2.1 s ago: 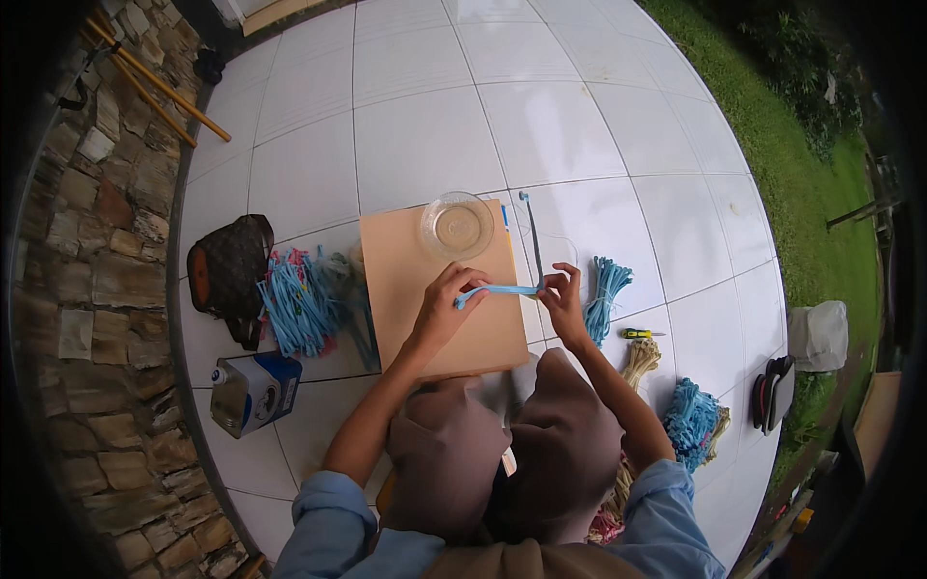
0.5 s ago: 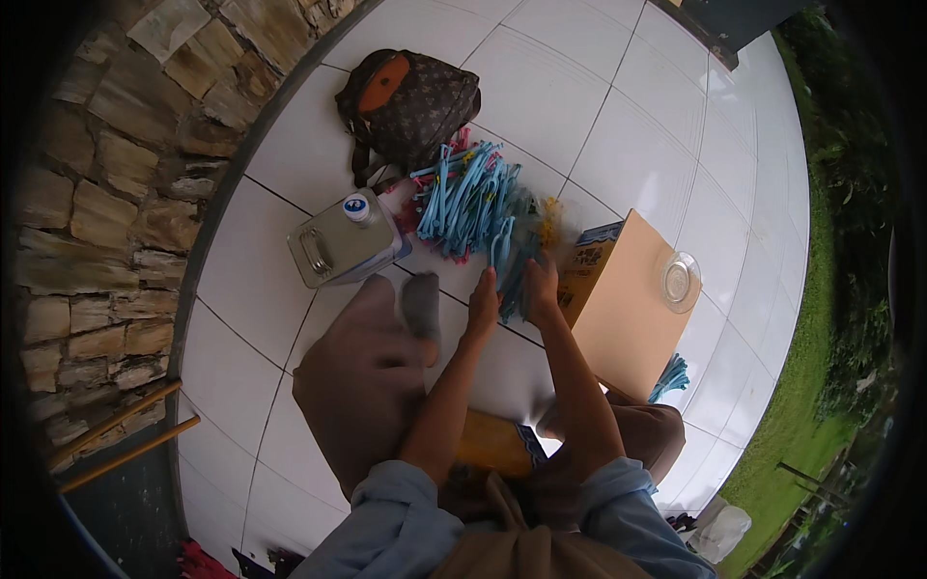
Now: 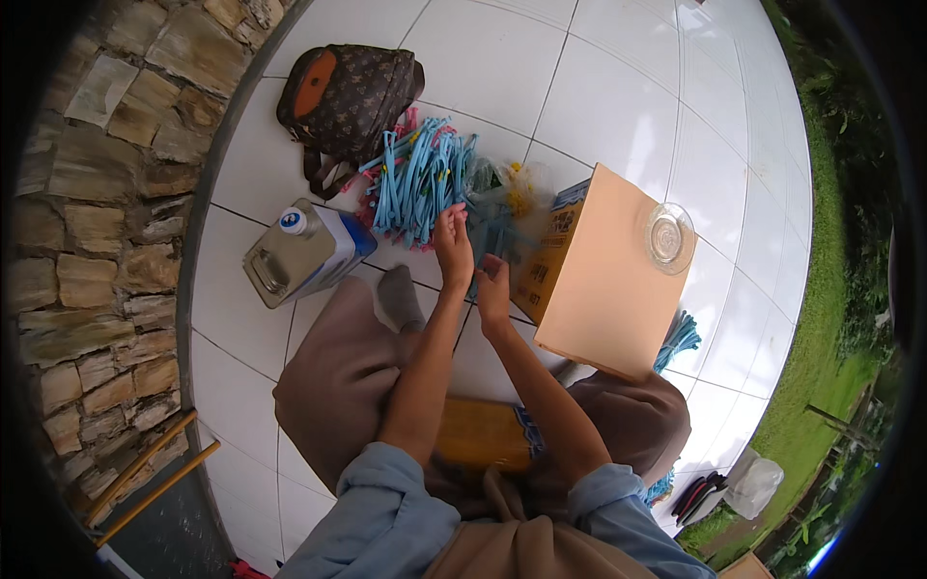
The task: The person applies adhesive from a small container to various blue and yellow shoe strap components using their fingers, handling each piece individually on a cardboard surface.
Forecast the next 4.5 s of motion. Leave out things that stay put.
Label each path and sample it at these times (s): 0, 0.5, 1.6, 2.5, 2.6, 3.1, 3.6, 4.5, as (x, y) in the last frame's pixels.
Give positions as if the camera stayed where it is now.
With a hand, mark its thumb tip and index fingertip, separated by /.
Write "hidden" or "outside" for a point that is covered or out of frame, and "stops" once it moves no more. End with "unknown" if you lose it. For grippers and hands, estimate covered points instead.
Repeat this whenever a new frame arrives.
clear plastic bag of yellow flowers: (520, 188) hidden (513, 137) (602, 280) (599, 289) (587, 283) (609, 286) (611, 235)
left hand: (458, 209)/(463, 204) (549, 180)/(549, 170) (513, 133)/(500, 120) (602, 251)/(620, 234) (600, 258)/(611, 247) (583, 257)/(592, 244) (599, 265)/(604, 247) (634, 276)/(645, 258)
right hand: (477, 269)/(486, 253) (573, 223)/(568, 207) (530, 160)/(557, 154) (625, 271)/(657, 234) (636, 268)/(669, 235) (611, 268)/(631, 233) (631, 269)/(649, 230) (673, 299)/(701, 269)

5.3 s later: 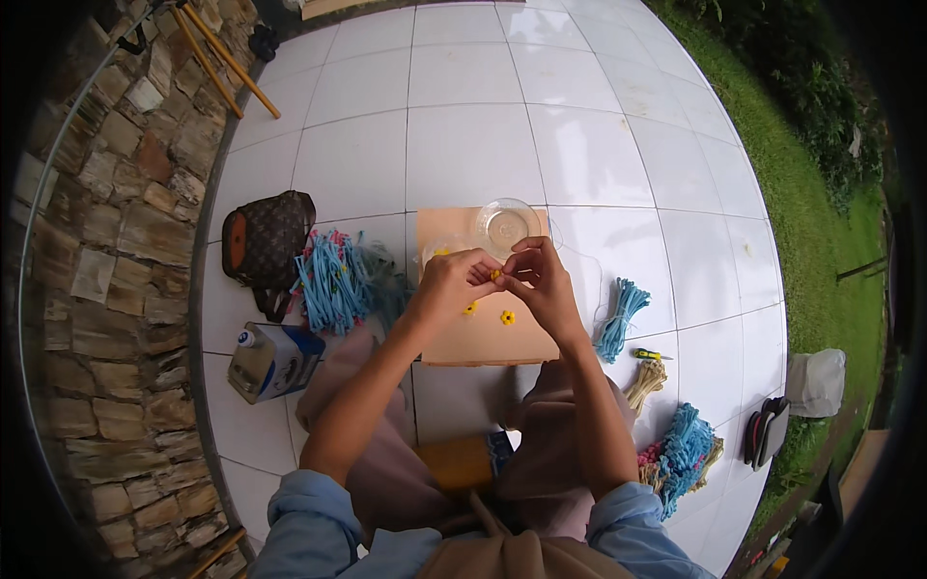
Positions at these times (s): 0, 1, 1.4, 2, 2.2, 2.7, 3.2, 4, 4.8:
clear plastic bag of yellow flowers: (436, 258) (436, 258) (436, 258) (436, 258) (436, 258) (436, 258) (456, 291) (446, 279) (446, 279)
left hand: (503, 283)/(497, 270) (491, 287)/(478, 278) (497, 283)/(492, 270) (517, 277)/(510, 252) (519, 272)/(507, 250) (498, 295)/(498, 288) (457, 268)/(455, 261) (465, 260)/(458, 247) (505, 304)/(504, 291)
right hand: (504, 275)/(517, 250) (491, 279)/(504, 261) (501, 275)/(517, 254) (524, 273)/(547, 251) (535, 270)/(558, 249) (526, 290)/(532, 270) (476, 255)/(479, 241) (469, 246)/(482, 227) (536, 282)/(538, 262)

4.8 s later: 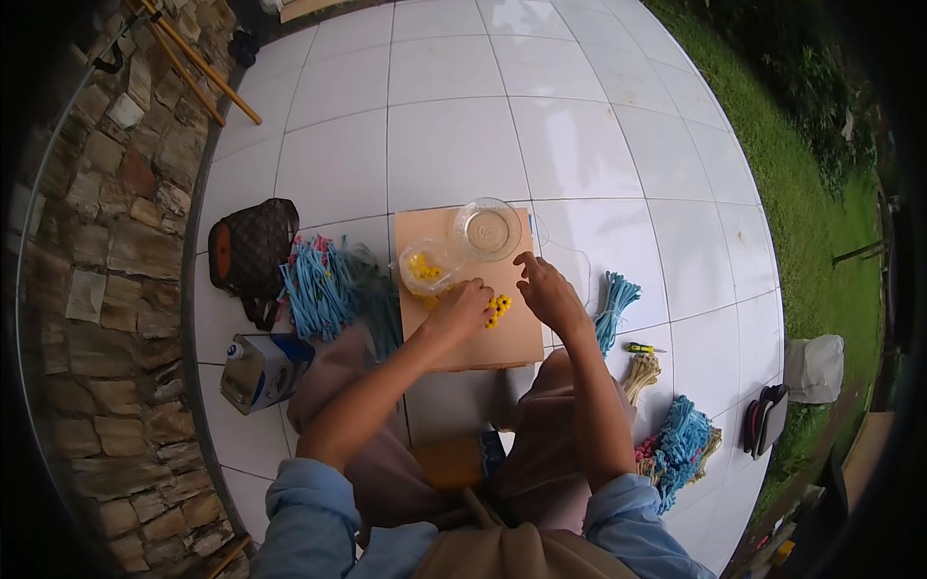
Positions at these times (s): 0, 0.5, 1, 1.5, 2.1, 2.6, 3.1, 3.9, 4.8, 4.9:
clear plastic bag of yellow flowers: (424, 271) (417, 280) (363, 261) (380, 244) stops
yellow flower ornament: hidden hidden hidden (463, 297) (463, 297) (472, 302) (458, 269) (439, 215) (428, 249) (422, 251)
left hand: (489, 306)/(488, 292) (414, 291)/(405, 248) (363, 251)/(350, 229) (374, 247)/(371, 225) (375, 208)/(375, 197) (474, 299)/(471, 287) (461, 269)/(455, 262) (450, 213)/(454, 217) (437, 244)/(433, 241) (430, 246)/(424, 243)
right hand: (520, 283)/(521, 262) (441, 292)/(436, 241) (396, 271)/(387, 215) (395, 247)/(412, 222) (417, 217)/(409, 200) (508, 262)/(499, 240) (495, 256)/(493, 232) (492, 242)/(466, 216) (500, 259)/(504, 228) (497, 261)/(502, 228)

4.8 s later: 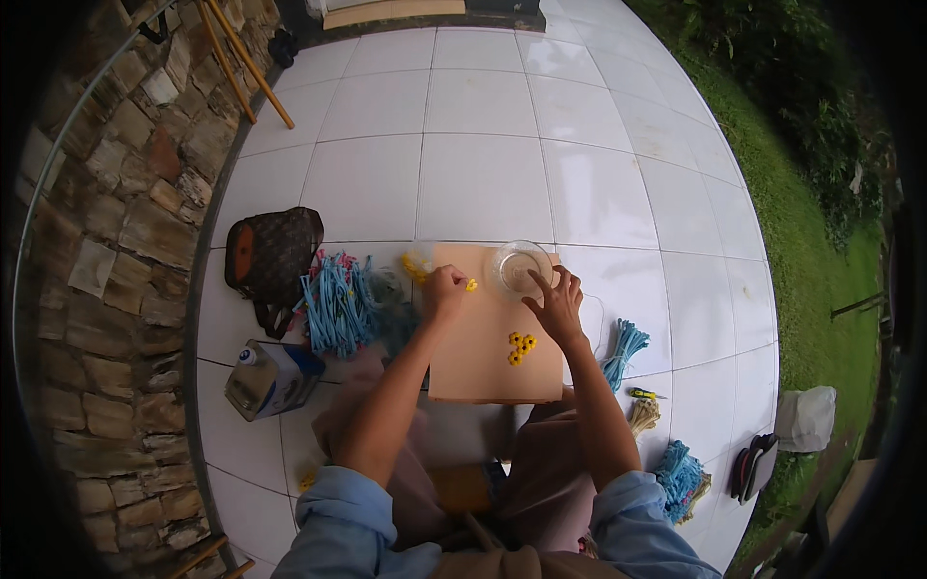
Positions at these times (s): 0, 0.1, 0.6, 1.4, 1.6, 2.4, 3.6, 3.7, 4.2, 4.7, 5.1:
yellow flower ornament: (514, 339) (514, 339) (514, 339) (526, 309) (528, 270) (529, 278) (463, 285) stops
yellow flower ornament: (521, 349) (521, 349) (521, 349) (521, 349) (521, 349) (521, 349) hidden hidden (532, 277) stops
left hand: (465, 278)/(461, 274) (457, 278)/(452, 275) (507, 338)/(500, 325) (524, 311)/(519, 303) (517, 277)/(516, 269) (519, 283)/(521, 274) (526, 342)/(522, 329) (531, 345)/(527, 334) (521, 271)/(521, 278) stops
right hand: (524, 299)/(531, 270) (520, 301)/(530, 269) (518, 302)/(525, 274) (554, 287)/(548, 272) (548, 290)/(553, 270) (533, 294)/(544, 277) (562, 307)/(553, 285) (564, 309)/(552, 288) (553, 296)/(548, 275) (545, 291)/(538, 273) (547, 295)/(539, 279)

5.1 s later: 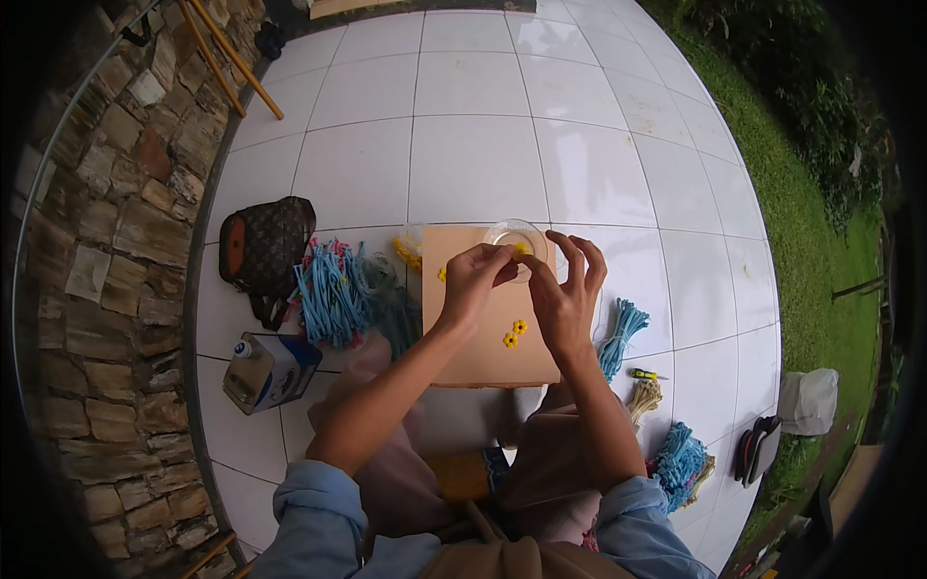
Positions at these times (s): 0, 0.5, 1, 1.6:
yellow flower ornament: (521, 250) (464, 303) (461, 303) hidden
left hand: (507, 248)/(515, 252) (461, 296)/(458, 292) (452, 275)/(446, 272) (483, 293)/(478, 288)
right hand: (541, 274)/(532, 258) (507, 286)/(523, 245) (513, 289)/(517, 254) (538, 288)/(528, 264)

